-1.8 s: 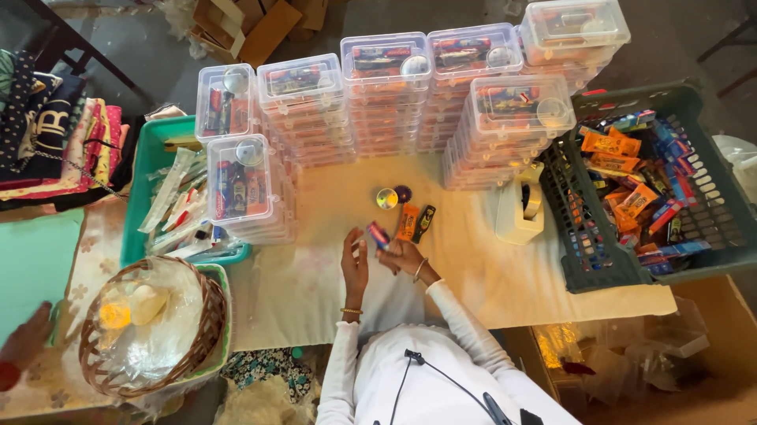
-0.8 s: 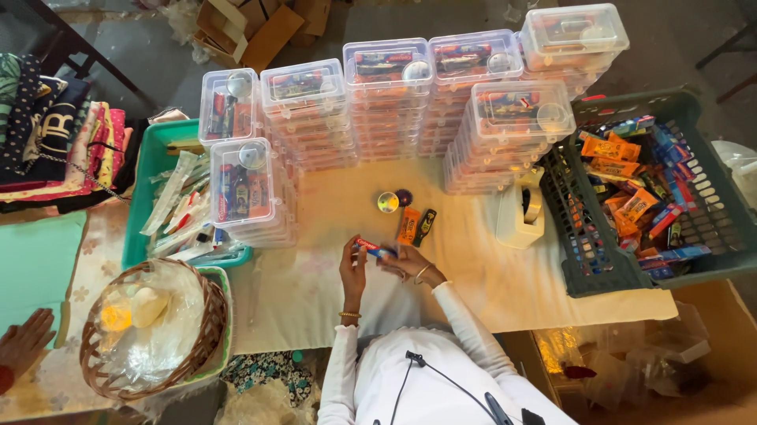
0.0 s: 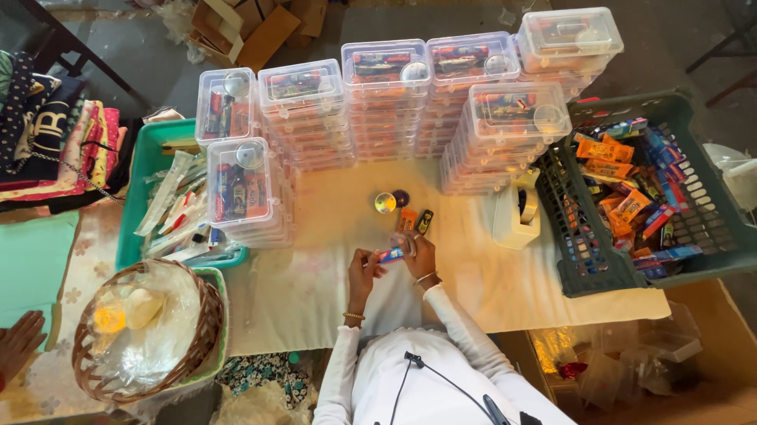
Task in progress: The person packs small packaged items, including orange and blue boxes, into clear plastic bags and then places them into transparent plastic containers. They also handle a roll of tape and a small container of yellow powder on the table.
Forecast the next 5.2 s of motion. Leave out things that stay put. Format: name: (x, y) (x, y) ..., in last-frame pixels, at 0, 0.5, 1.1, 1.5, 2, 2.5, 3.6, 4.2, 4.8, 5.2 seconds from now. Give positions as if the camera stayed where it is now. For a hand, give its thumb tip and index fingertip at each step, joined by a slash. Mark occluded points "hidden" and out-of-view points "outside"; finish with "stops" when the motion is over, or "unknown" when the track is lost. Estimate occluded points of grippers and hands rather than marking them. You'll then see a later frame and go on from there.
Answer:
blue and red small box: (390, 255) (377, 222) (391, 241) (394, 241) (382, 236) (380, 230) (380, 237) (389, 246) (401, 252) (401, 234)
small grayish cloth: (402, 242) (401, 227) (389, 215) (398, 214) (394, 223) (389, 225) (382, 226) (405, 217) (414, 224) (407, 233)
left hand: (376, 250)/(375, 258) (368, 244)/(370, 238) (396, 254)/(392, 248) (394, 256)/(391, 247) (375, 245)/(377, 241) (377, 246)/(376, 242) (383, 251)/(385, 255) (370, 248)/(388, 264) (388, 257)/(395, 272) (390, 249)/(398, 259)
right hand: (399, 237)/(404, 230) (425, 228)/(407, 223) (396, 214)/(392, 223) (403, 213)/(398, 218) (395, 222)/(389, 231) (389, 229)/(386, 228) (384, 237)/(384, 238) (402, 226)/(400, 232) (415, 220)/(404, 223) (405, 229)/(398, 225)

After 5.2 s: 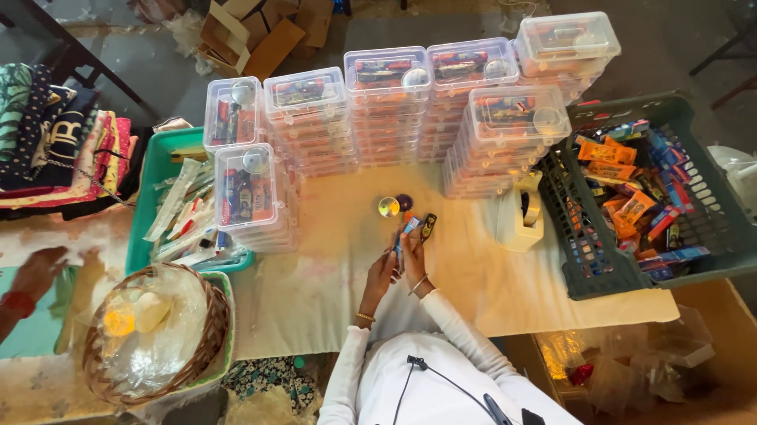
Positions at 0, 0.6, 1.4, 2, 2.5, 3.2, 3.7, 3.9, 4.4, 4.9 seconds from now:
blue and red small box: (403, 238) (394, 250) (384, 254) (374, 261) (376, 260) (365, 243) (380, 272) (389, 276) (391, 267) (351, 246)
small grayish cloth: (409, 237) (416, 230) (403, 242) (383, 263) (388, 260) (385, 253) (381, 256) (392, 250) (396, 255) (411, 236)
left hand: (393, 254)/(400, 263) (376, 253)/(383, 259) (368, 254)/(366, 246) (370, 259)/(366, 251) (371, 254)/(367, 245) (375, 259)/(372, 247) (377, 263)/(384, 271) (386, 264)/(393, 272) (393, 276)/(393, 264) (351, 260)/(349, 253)
right hand: (407, 233)/(400, 229) (417, 229)/(412, 229) (399, 240)/(402, 242) (377, 273)/(379, 245) (383, 261)/(387, 270) (382, 255)/(385, 244) (379, 266)/(384, 259) (391, 252)/(398, 251) (393, 253)/(400, 258) (411, 231)/(417, 243)

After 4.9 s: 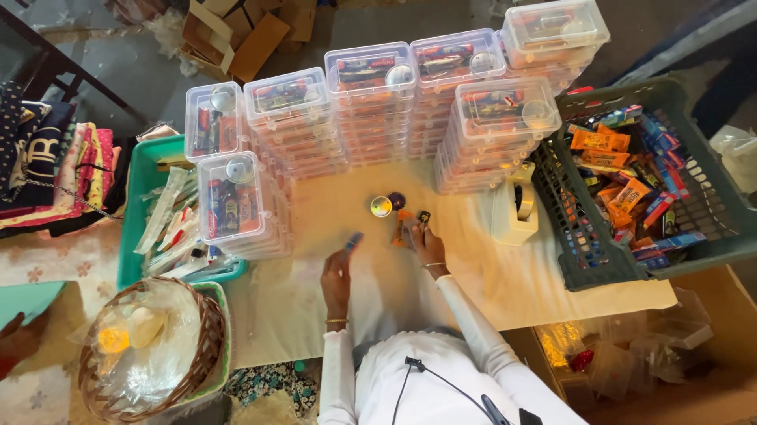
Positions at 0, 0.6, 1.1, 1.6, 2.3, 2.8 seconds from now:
blue and red small box: (351, 246) (310, 245) stops
orange packet: (402, 224) (390, 237) (377, 245) hidden hidden (374, 253)
small grayish cloth: (412, 233) (383, 238) (365, 249) (367, 256) (366, 231) (368, 231)
left hand: (352, 260)/(350, 253) (374, 251)/(375, 247) (348, 252)/(370, 241) (339, 257)/(366, 247) (342, 222)/(369, 224) (347, 232)/(379, 228)
right hand: (411, 228)/(418, 239) (387, 252)/(387, 241) (368, 266)/(367, 245) (377, 274)/(367, 257) (372, 235)/(368, 226) (373, 237)/(373, 218)

